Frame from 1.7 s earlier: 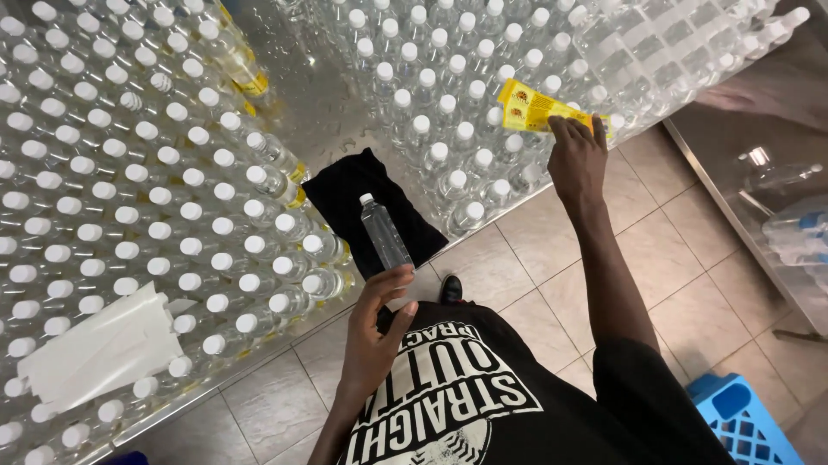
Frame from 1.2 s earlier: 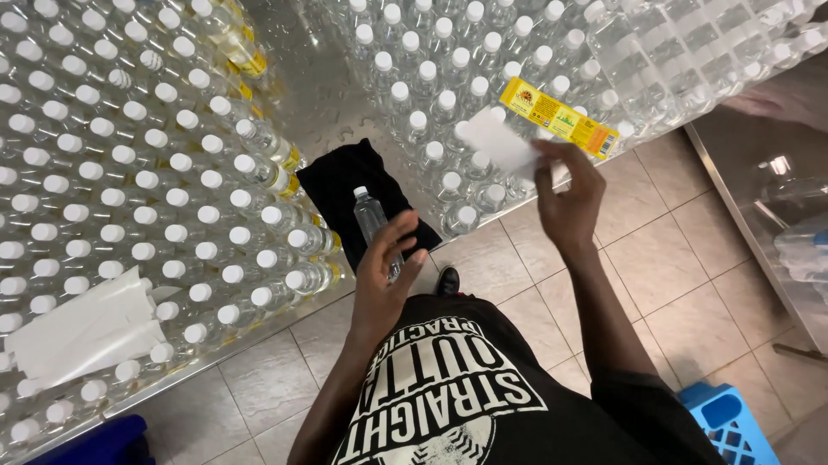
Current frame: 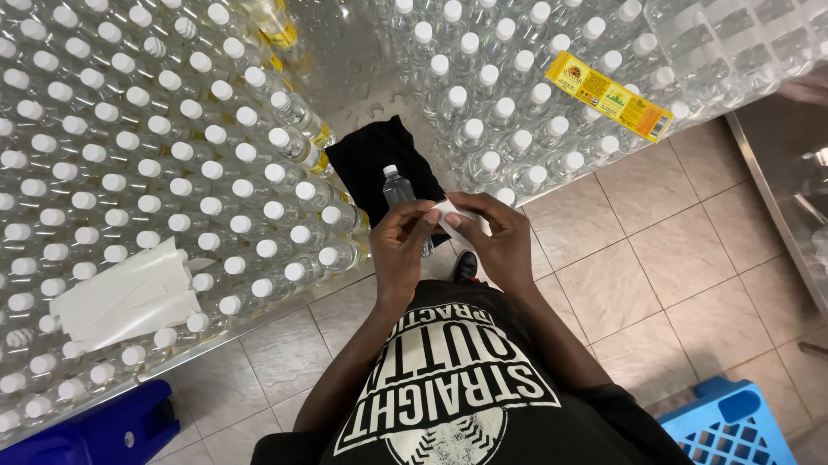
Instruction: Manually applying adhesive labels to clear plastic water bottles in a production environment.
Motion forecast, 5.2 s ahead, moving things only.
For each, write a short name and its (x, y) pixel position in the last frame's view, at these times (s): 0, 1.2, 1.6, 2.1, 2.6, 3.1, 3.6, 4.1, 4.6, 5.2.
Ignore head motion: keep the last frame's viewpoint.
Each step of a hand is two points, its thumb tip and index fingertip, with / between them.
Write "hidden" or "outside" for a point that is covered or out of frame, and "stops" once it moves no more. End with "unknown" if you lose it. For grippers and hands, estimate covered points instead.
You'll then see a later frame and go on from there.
yellow adhesive label: (452, 222) (460, 212) (458, 202) (426, 202) (463, 183) (446, 206) (424, 207) (422, 224) (421, 234) (420, 236)
white backing paper strip: hidden hidden hidden (359, 209) (111, 290) (109, 288) (116, 280) stops
left hand: (434, 213)/(434, 203) (432, 211)/(418, 182) (449, 232)/(452, 194) (321, 206)/(344, 196) (43, 325)/(37, 315) (157, 289)/(154, 290) (413, 234)/(402, 209) (404, 234)/(395, 225) (400, 237)/(394, 233) (401, 236)/(398, 246)
right hand: (444, 219)/(450, 197) (483, 201)/(480, 198) (446, 220)/(449, 210) (465, 208)/(461, 199) (493, 192)/(486, 184) (480, 214)/(476, 199) (425, 245)/(421, 224) (444, 220)/(444, 221) (427, 226)/(435, 228) (429, 227)/(437, 229)

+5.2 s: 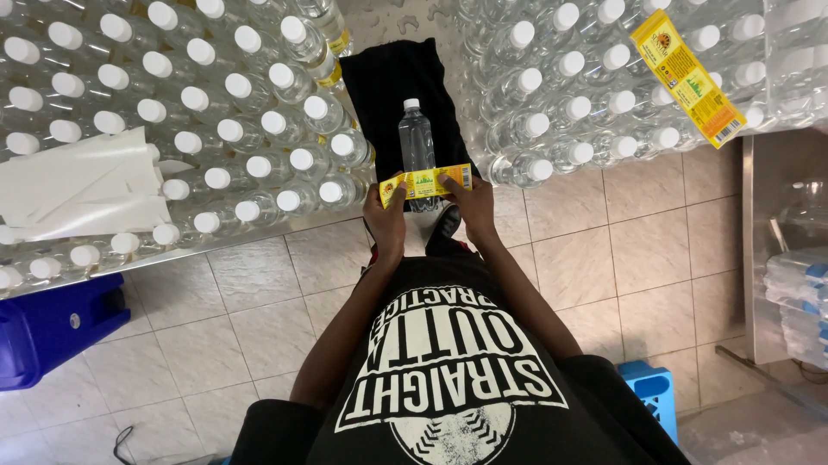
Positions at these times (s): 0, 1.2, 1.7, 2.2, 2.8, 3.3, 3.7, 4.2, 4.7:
clear water bottle with white cap: (418, 154) (430, 148) (408, 173) (376, 177) (416, 219) (475, 234) (417, 252) (435, 30) outside
yellow adhesive label: (426, 183) (434, 181) (464, 194) (394, 217) (410, 197) (425, 178) (383, 219) (391, 53) outside
left hand: (407, 180)/(402, 189) (423, 182)/(412, 177) (397, 143)/(367, 105) (398, 167)/(362, 128) (443, 249)/(425, 162) (420, 239)/(416, 209) (407, 211)/(390, 179) (374, 199)/(336, 128) (315, 201)/(272, 161)
right hand: (436, 176)/(443, 178) (440, 185)/(457, 174) (447, 222)/(494, 161) (395, 222)/(432, 154) (401, 228)/(442, 192) (439, 226)/(486, 195) (378, 264)/(425, 205) (414, 85)/(457, 2) outside

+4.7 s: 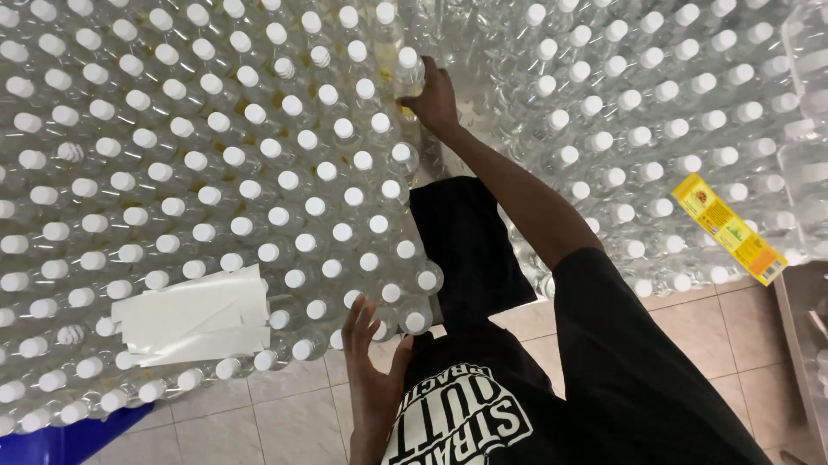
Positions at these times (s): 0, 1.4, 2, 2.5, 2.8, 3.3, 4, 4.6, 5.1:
clear water bottle with white cap: hidden (490, 65) (477, 278) (477, 278) (492, 277) stops
yellow adhesive label: hidden hidden hidden hidden hidden (727, 219) (598, 319) (589, 341) (576, 327)
left hand: (407, 338)/(370, 302) (407, 332)/(394, 297) (410, 410)/(415, 375) (455, 414)/(464, 383) (512, 409)/(520, 381) (563, 396)/(569, 368) (571, 318)/(563, 291) (568, 332)/(565, 317) (540, 310)/(540, 295)
right hand: (395, 101)/(420, 56) (466, 68)/(538, 28) (462, 248)/(480, 222) (472, 254)/(492, 223) (661, 247)/(662, 228) (718, 237)/(711, 228) (618, 328)/(624, 306) (572, 342)/(576, 317) (621, 326)/(613, 321)

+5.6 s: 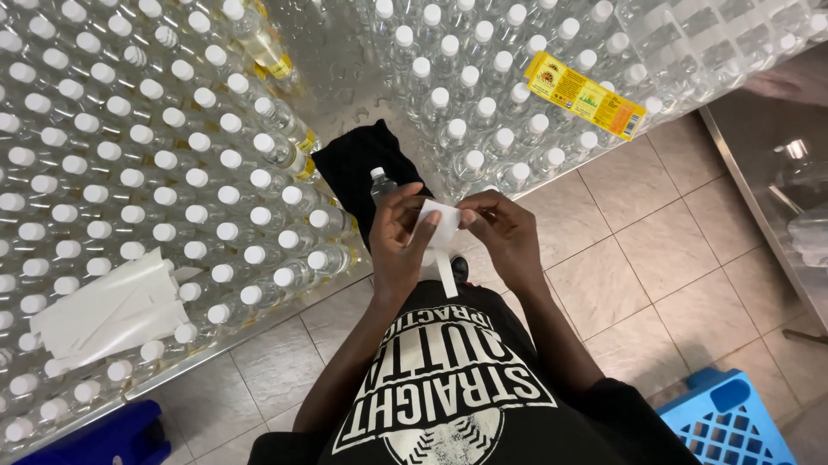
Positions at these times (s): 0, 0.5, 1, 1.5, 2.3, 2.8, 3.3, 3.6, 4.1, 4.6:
yellow adhesive label: (440, 235) (453, 209) (425, 234) (443, 190) (431, 208) (404, 218) (413, 233) (409, 238) stops
white backing paper strip: hidden hidden (397, 226) (170, 275) (106, 300) (106, 300) (106, 300) (106, 300) hidden hidden
left hand: (435, 214)/(416, 185) (430, 237)/(443, 201) (383, 222)/(399, 211) (79, 316)/(82, 290) (346, 269)/(336, 238) (389, 237)/(380, 220) (395, 241)/(390, 238) (392, 244)/(389, 245) stops
right hand: (464, 212)/(460, 203) (467, 205)/(457, 199) (440, 222)/(429, 216) (489, 184)/(482, 177) (456, 216)/(444, 213) (432, 252)/(418, 259) (430, 227)/(435, 225) (422, 231)/(429, 228) stops

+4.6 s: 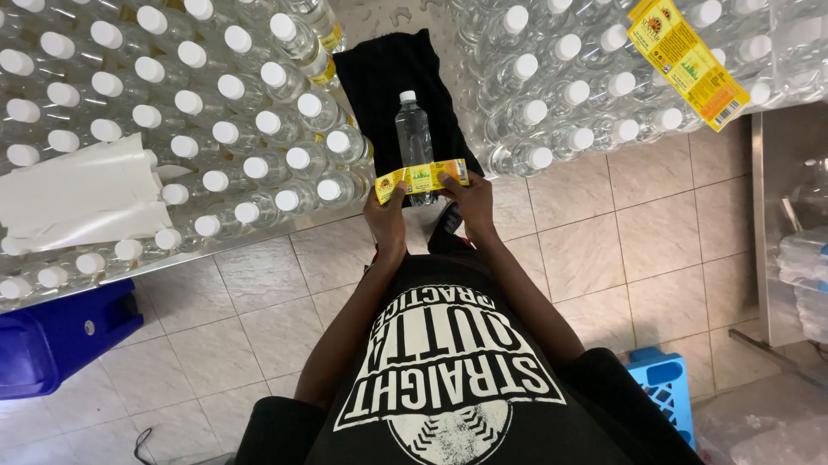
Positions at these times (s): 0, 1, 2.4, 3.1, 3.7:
clear water bottle with white cap: (415, 146) (425, 146) (381, 220) (443, 236) (461, 26)
yellow adhesive label: (422, 178) (453, 198) hidden (368, 234) (389, 75)
left hand: (405, 181)/(399, 184) (380, 174)/(373, 144) (420, 250)/(391, 186) (418, 218)/(399, 178) (378, 206)/(351, 150)
right hand: (436, 173)/(442, 171) (450, 212)/(474, 162) (385, 226)/(413, 186) (389, 251)/(437, 186) (434, 79)/(481, 4)

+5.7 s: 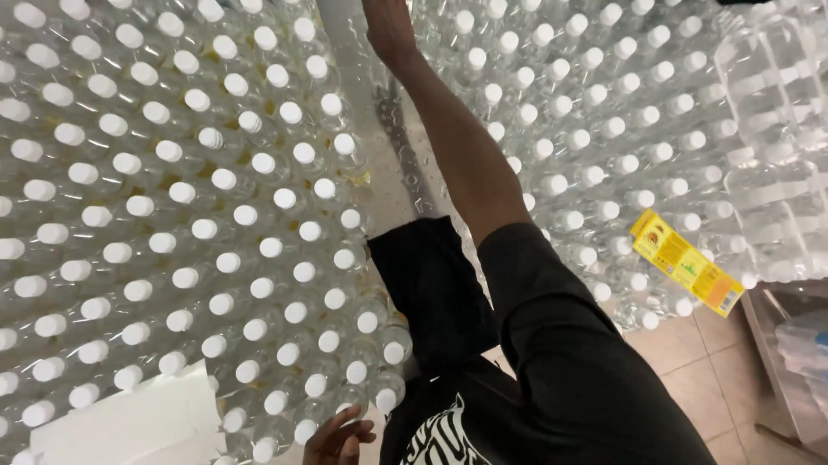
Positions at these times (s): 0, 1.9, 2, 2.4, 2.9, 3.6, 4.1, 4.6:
yellow adhesive label: hidden hidden hidden hidden hidden (686, 255) (662, 305) (574, 420)
left hand: (352, 435)/(347, 413) outside/(487, 379) outside/(483, 365) (527, 459)/(510, 361) (472, 343)/(501, 289) outside/(606, 426) (574, 440)/(572, 393) (554, 417)/(543, 385)

